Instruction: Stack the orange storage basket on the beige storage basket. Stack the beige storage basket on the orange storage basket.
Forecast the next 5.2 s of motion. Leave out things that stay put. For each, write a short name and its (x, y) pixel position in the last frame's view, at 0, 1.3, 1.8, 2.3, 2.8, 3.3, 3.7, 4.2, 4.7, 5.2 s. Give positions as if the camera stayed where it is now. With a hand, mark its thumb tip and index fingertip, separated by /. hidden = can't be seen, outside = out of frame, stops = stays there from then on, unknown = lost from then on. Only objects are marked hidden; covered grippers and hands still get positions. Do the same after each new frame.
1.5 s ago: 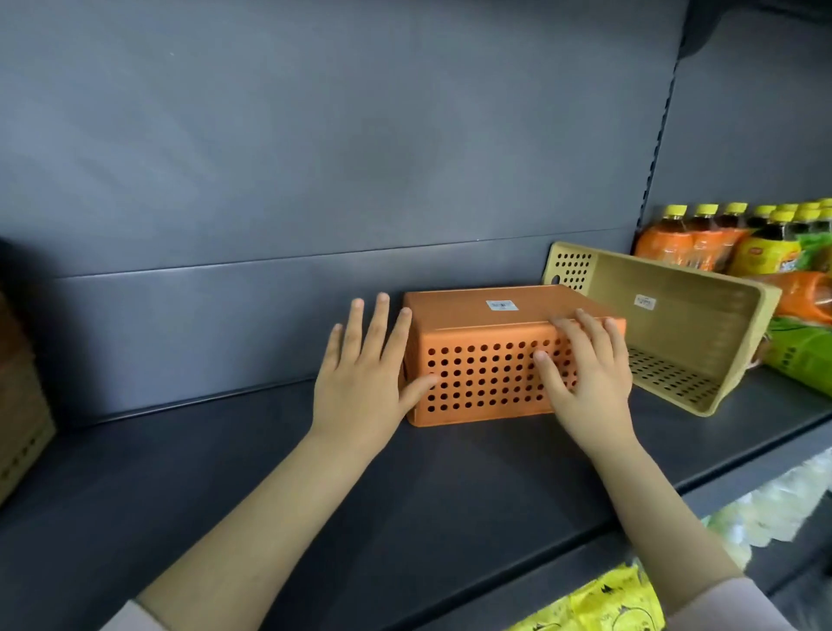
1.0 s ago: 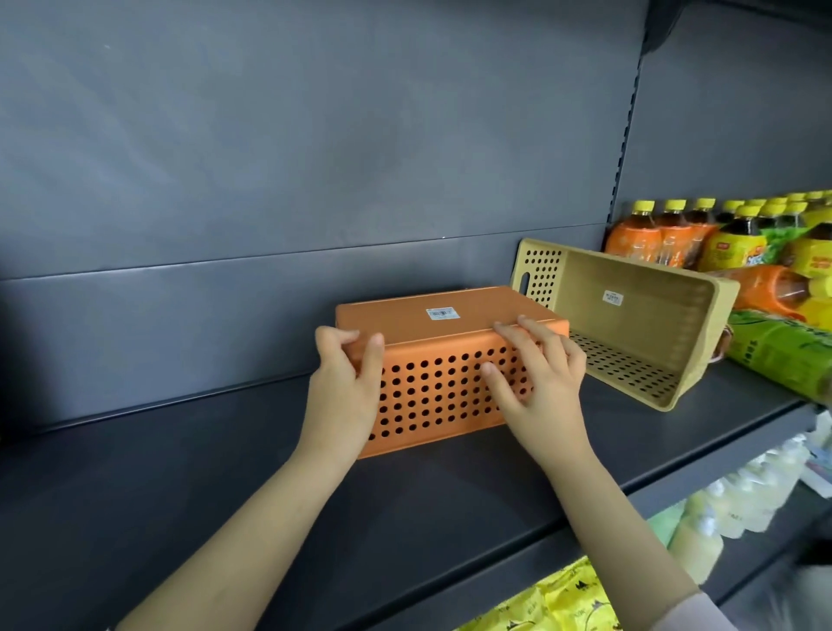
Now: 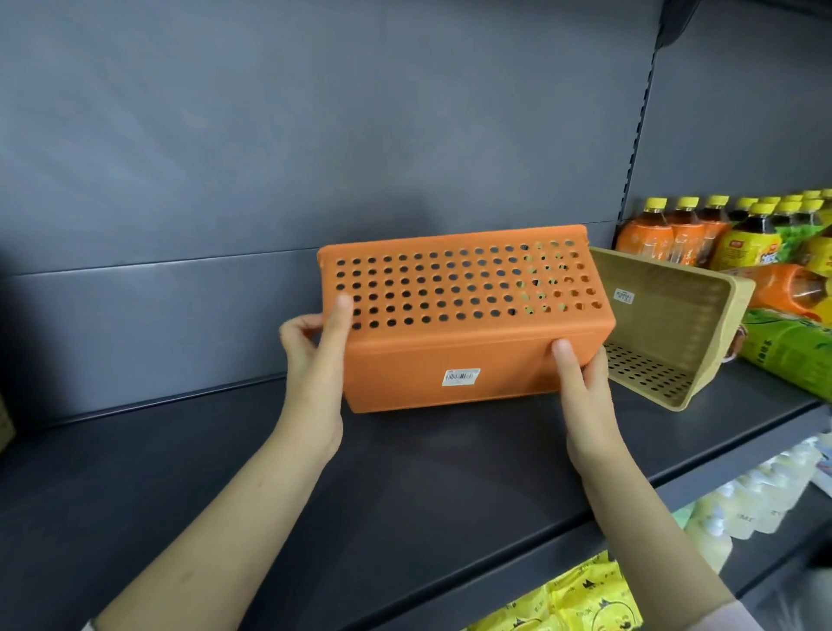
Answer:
orange perforated storage basket: (463, 319) outside outside outside outside stops
beige perforated storage basket: (653, 325) (653, 325) (653, 325) (653, 325) (653, 325) (653, 325) (653, 325) (595, 341) (452, 371) (275, 335)
right hand: (551, 343)/(568, 319) outside outside outside outside (628, 307)/(652, 284) (727, 300)/(753, 267) (700, 284)/(660, 291) (529, 354)/(530, 275) (304, 304)/(385, 268)

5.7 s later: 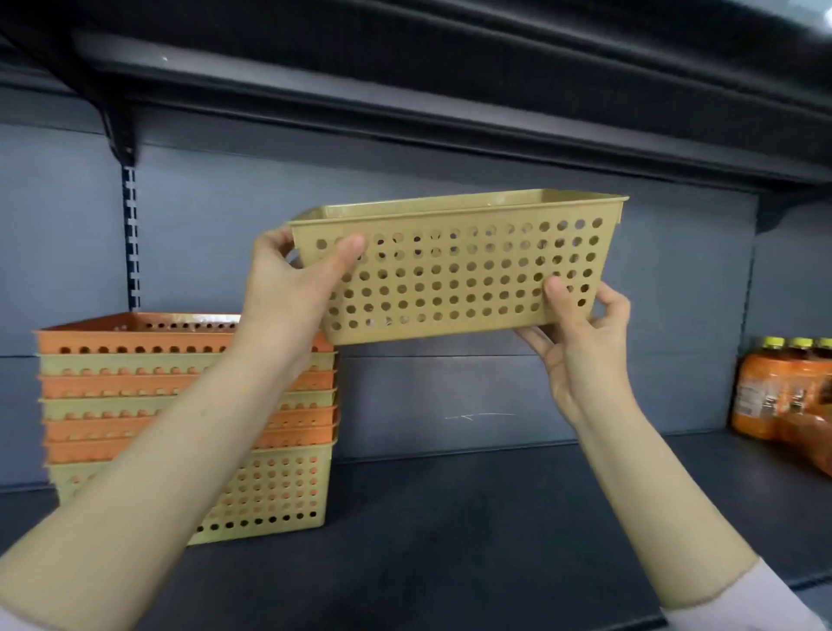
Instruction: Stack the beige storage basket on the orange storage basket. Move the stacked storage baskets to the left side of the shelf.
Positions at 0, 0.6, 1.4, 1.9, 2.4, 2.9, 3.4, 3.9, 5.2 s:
orange perforated storage basket: (175, 334) (175, 334) (175, 334) (217, 341) (158, 369) hidden hidden hidden outside
beige perforated storage basket: (455, 267) (239, 275) (236, 315) (248, 313) (190, 318) outside hidden hidden outside
stack of nested orange and beige baskets: (202, 449) (202, 449) (202, 449) (215, 441) (161, 516) hidden hidden hidden outside
left hand: (348, 239)/(308, 217) (100, 255)/(23, 190) (49, 307)/(61, 286) (75, 412)/(109, 401) outside unknown
right hand: (536, 286)/(564, 281) (291, 292)/(367, 220) (284, 323)/(313, 299) (270, 409)/(310, 366) (261, 463)/(285, 400) unknown

